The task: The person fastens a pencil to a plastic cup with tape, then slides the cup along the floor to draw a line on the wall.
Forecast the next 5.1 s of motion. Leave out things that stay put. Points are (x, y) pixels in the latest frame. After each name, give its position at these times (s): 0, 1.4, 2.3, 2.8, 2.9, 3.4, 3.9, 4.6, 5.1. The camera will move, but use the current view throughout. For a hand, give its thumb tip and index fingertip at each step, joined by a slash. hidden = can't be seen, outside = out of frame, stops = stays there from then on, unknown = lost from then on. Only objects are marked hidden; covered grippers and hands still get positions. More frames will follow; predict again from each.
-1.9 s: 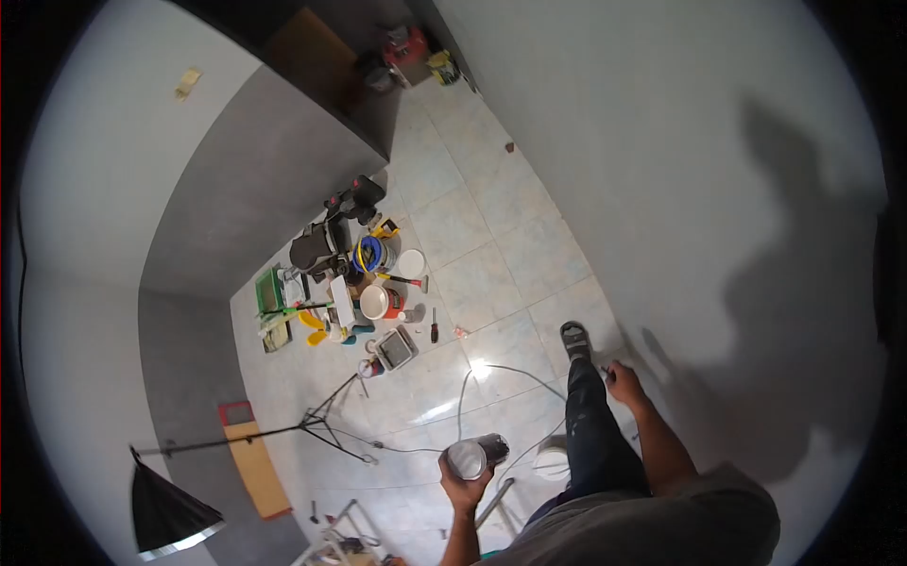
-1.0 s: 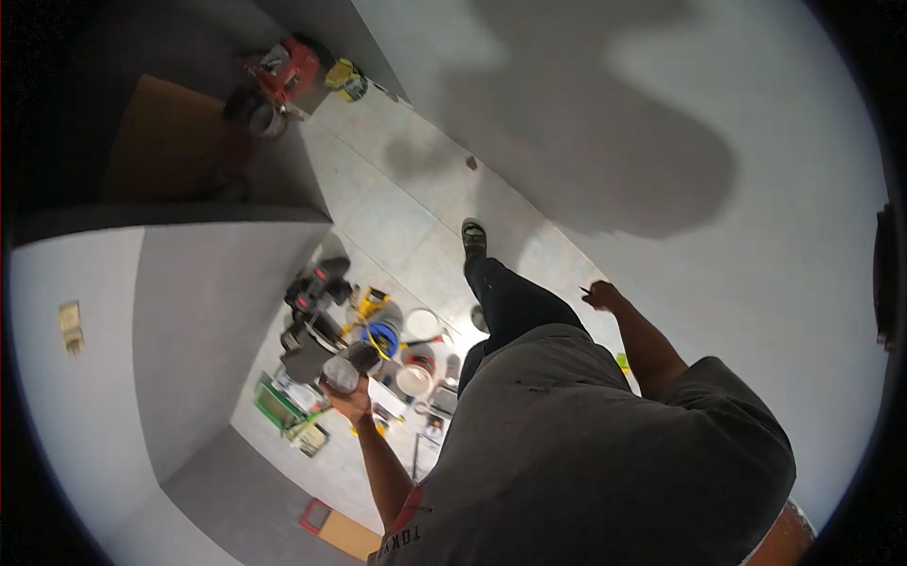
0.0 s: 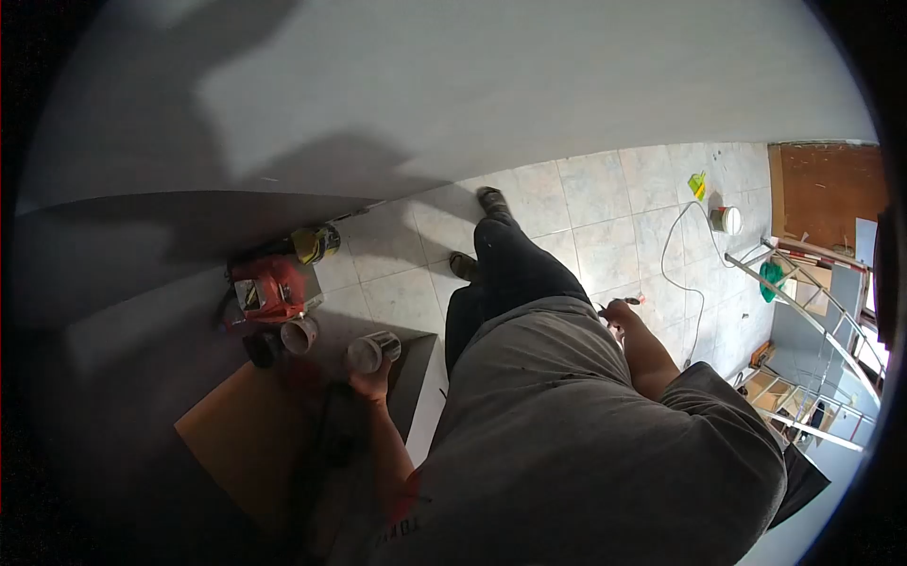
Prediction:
clear plastic cup: (373, 351) (400, 229) (388, 216) stops
black pencil: (624, 303) (414, 231) (394, 219) stops
left hand: (389, 356)/(355, 348) (410, 230)/(388, 225) (388, 231)/(385, 228) (393, 226)/(390, 225) (393, 226)/(388, 225) (394, 221)/(385, 217) stops
right hand: (595, 316)/(606, 321) (408, 220)/(413, 221) (389, 211)/(394, 210) (386, 216)/(393, 211) (386, 210)/(394, 208) (386, 213)/(394, 207) (388, 214)/(395, 212) (392, 214)/(396, 207) (393, 213)/(400, 204)

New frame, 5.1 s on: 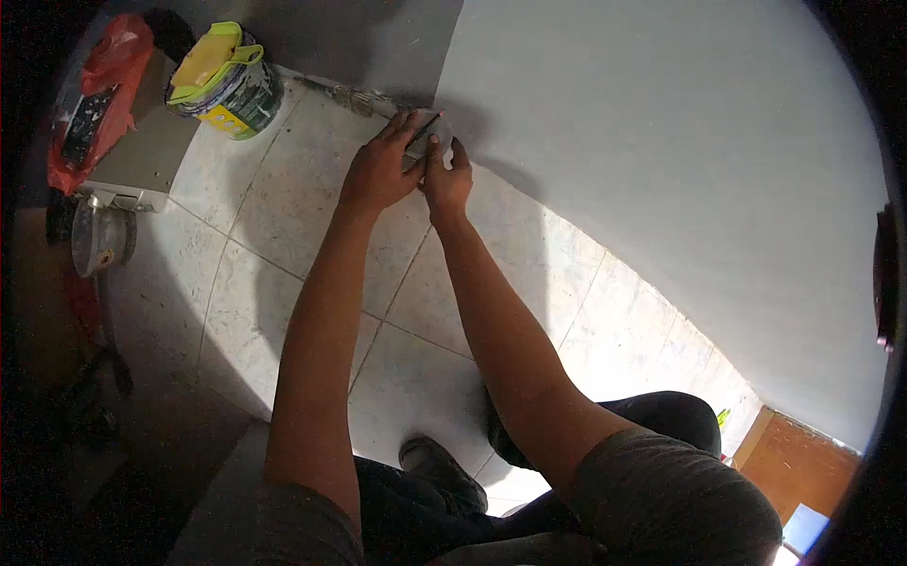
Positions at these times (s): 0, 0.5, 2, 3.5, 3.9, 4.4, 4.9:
clear plastic cup: (428, 137) (425, 137) (428, 136) (449, 149) (454, 151) (454, 152) (437, 144)
black pencil: (424, 130) (421, 132) (423, 123) (447, 132) (455, 135) (455, 135) (439, 129)
left hand: (424, 157)/(416, 112) (415, 149)/(414, 135) (419, 136)/(420, 122) (442, 145)/(441, 133) (450, 150)/(448, 136) (449, 150)/(447, 136) (435, 141)/(434, 128)
right hand: (432, 138)/(454, 140) (436, 134)/(448, 132) (436, 133)/(451, 128) (461, 143)/(469, 142) (468, 146)/(472, 143) (468, 145)/(468, 148) (452, 136)/(464, 137)

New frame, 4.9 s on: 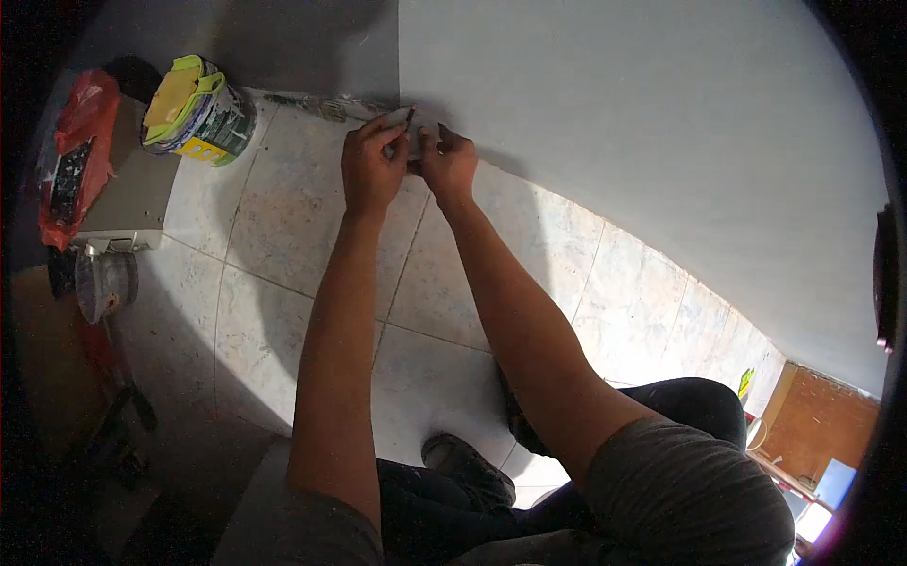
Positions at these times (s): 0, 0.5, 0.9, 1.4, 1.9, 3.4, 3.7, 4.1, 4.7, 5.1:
clear plastic cup: (410, 139) (405, 136) (418, 139) (442, 146) (445, 147) (753, 470) hidden outside hidden hidden
black pencil: (407, 123) (401, 121) (417, 124) (441, 133) (445, 133) outside hidden hidden hidden hidden
left hand: (405, 136)/(402, 123) (398, 135)/(396, 121) (413, 139)/(410, 126) (435, 147)/(434, 134) (440, 149)/(436, 134) outside unknown
right hand: (420, 128)/(436, 127) (417, 129)/(423, 130) (430, 131)/(437, 128) (452, 140)/(464, 137) (457, 140)/(467, 139) (731, 497)/(772, 445) unknown

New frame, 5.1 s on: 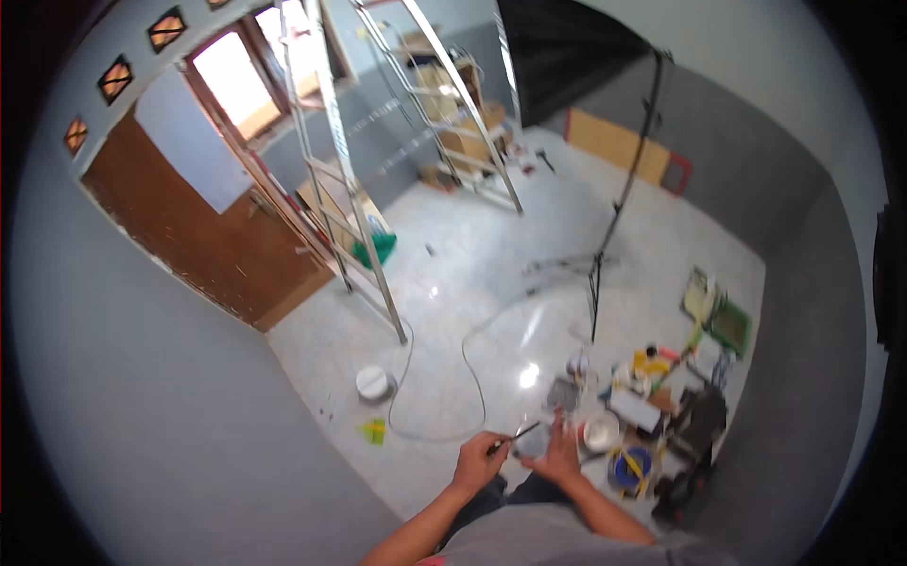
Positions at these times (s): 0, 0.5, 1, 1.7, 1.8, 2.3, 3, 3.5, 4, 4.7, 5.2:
clear plastic cup: (533, 441) (474, 309) (446, 217) (391, 217) (380, 242) (355, 250) (363, 228) (348, 206) (358, 260) (367, 290) (363, 284)
black pencil: (514, 437) (469, 309) (443, 219) (383, 221) (374, 244) (345, 252) (355, 232) (346, 210) (362, 271) (373, 301) (363, 292)
roll of masking tape: hidden (448, 89) (448, 89) (448, 89) (448, 89) (448, 89) (447, 87) (374, 138) (339, 255) (330, 290) (326, 286)
left hand: (508, 443)/(507, 437) (461, 316)/(443, 305) (441, 222)/(432, 231) (393, 224)/(395, 227) (375, 238)/(381, 240) (343, 246)/(357, 248) (356, 222)/(362, 229) (344, 200)/(335, 218) (359, 256)/(344, 268) (377, 287)/(349, 290) (365, 280)/(348, 291)
right hand: (520, 461)/(557, 406) (461, 327)/(476, 285) (439, 223)/(446, 188) (397, 222)/(395, 186) (385, 222)/(378, 193) (437, 187)/(441, 177) (445, 96)/(448, 96) (383, 137)/(381, 138) (347, 262)/(335, 264) (341, 291)/(341, 300) (332, 286)/(329, 287)

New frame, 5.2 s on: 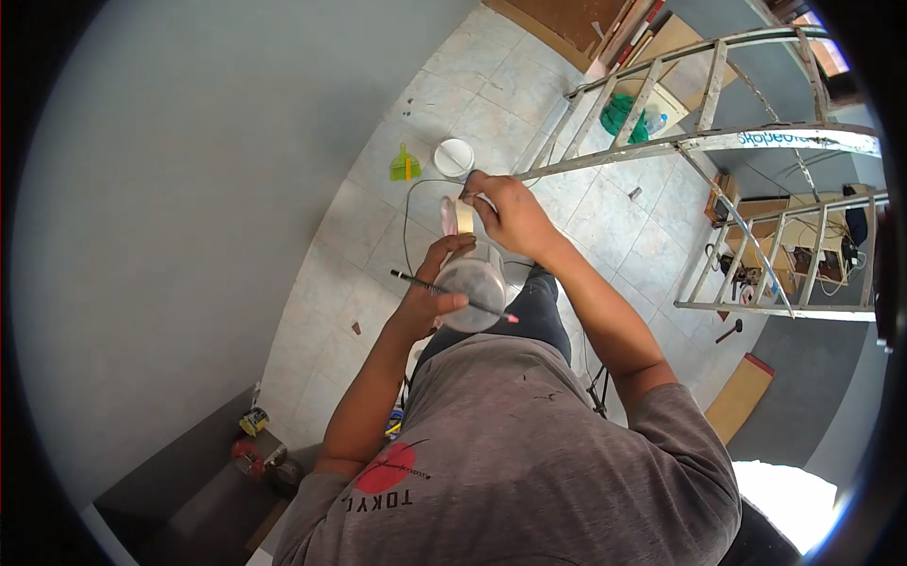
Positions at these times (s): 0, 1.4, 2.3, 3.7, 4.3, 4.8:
clear plastic cup: (471, 290) (452, 344) (432, 371) (540, 416) (705, 330) (701, 287)
black pencil: (453, 296) (439, 338) (415, 366) (523, 401) (704, 304) (695, 261)
roll of masking tape: (456, 216) (438, 291) (438, 322) (591, 372) (802, 308) (829, 310)
left hand: (465, 311)/(470, 241) (448, 349)/(457, 307) (422, 375)/(444, 339) (526, 429)/(568, 380) (726, 328)/(713, 305) (727, 274)/(698, 260)
right hand: (478, 199)/(475, 194) (458, 295)/(453, 286) (452, 327)/(441, 325) (582, 389)/(582, 353) (791, 330)/(794, 319) (824, 303)/(826, 304)

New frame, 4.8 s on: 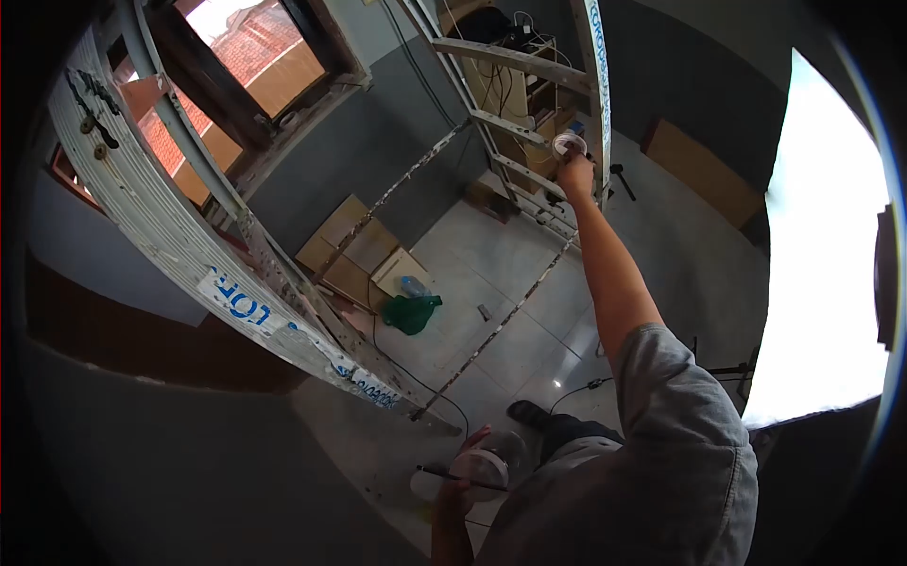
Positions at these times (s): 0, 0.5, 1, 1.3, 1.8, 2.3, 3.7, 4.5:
clear plastic cup: (488, 468) (467, 476) (415, 529) outside outside outside outside outside
black pencil: (465, 480) (448, 491) (413, 539) outside outside outside outside outside
roll of masking tape: (568, 144) (567, 146) (568, 166) (568, 166) (568, 166) (568, 166) hidden hidden
strip of masking tape: hidden hidden (439, 426) outside outside outside outside outside
left hand: (466, 482)/(484, 433) (448, 492)/(462, 444) (409, 542)/(400, 518) outside outside outside outside outside
right hand: (562, 157)/(563, 149) (563, 166)/(574, 144) (442, 431)/(415, 369) outside outside outside outside outside

